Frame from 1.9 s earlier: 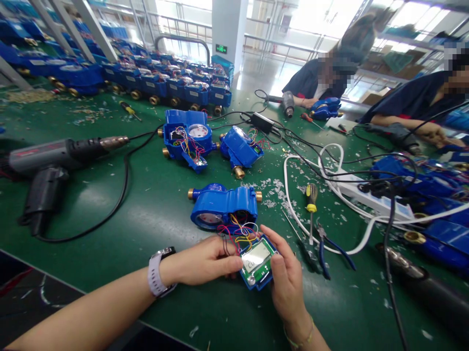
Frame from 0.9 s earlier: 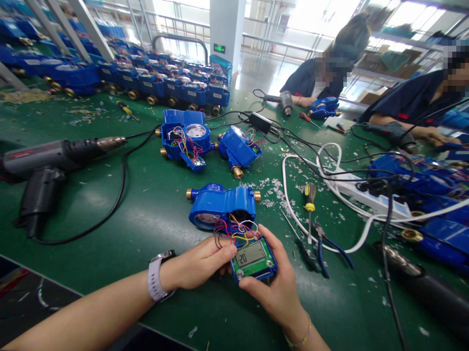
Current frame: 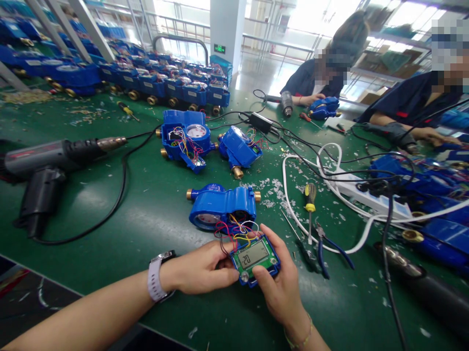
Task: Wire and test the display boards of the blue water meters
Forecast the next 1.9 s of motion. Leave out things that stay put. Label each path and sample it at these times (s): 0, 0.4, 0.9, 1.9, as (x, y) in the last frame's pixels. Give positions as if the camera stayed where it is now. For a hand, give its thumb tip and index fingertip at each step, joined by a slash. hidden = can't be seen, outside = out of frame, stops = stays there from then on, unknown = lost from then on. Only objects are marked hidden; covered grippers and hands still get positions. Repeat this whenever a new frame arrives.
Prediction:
LCD display board in blue cover: (254, 259) (254, 258) (255, 258) (253, 248)
left hand: (243, 275)/(264, 258) (241, 265)/(246, 271) (251, 300)/(252, 262) (235, 243)/(237, 249)
right hand: (254, 263)/(263, 227) (257, 260)/(262, 227) (261, 256)/(264, 226) (262, 234)/(265, 218)

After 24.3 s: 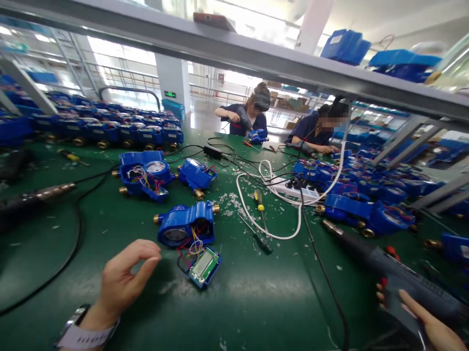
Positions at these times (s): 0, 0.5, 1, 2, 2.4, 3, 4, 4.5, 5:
LCD display board in blue cover: (204, 267) (204, 267) (204, 267) (204, 267) (204, 267) (213, 259) (223, 250) (224, 253) (225, 255)
blue water meter body: (187, 223) (187, 223) (187, 223) (187, 223) (188, 222) (211, 215) stops
dark-handled thin screwdriver: (258, 239) (258, 239) (258, 239) (251, 235) (238, 234) (238, 252) (244, 251) stops
dark heat gun with metal nozzle: (392, 276) (356, 247) (321, 218) stops
left hand: (157, 257)/(157, 264) (168, 281)/(162, 280) (176, 233)/(178, 232) (174, 250)/(174, 246) (171, 227)/(168, 206) (198, 217)/(197, 204) (213, 261)/(198, 247) (216, 258)/(206, 262) (218, 262)/(215, 261)

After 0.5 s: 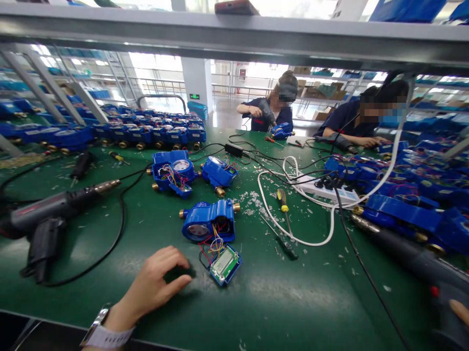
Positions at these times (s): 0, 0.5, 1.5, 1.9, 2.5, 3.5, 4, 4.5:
LCD display board in blue cover: (225, 265) (225, 265) (225, 265) (225, 265) (233, 259) (243, 251) (245, 254) (245, 256)
blue water meter body: (210, 220) (210, 220) (210, 220) (210, 219) (231, 213) stops
dark-handled thin screwdriver: (282, 243) (282, 243) (274, 239) (260, 236) (259, 254) (266, 255) stops
dark heat gun with metal nozzle: (420, 269) (366, 228) stops
left hand: (191, 274)/(186, 273) (197, 230)/(200, 228) (196, 246)/(196, 242) (194, 223)/(192, 202) (219, 215)/(218, 202) (233, 261)/(219, 245) (236, 258)/(227, 260) (238, 263)/(235, 261)

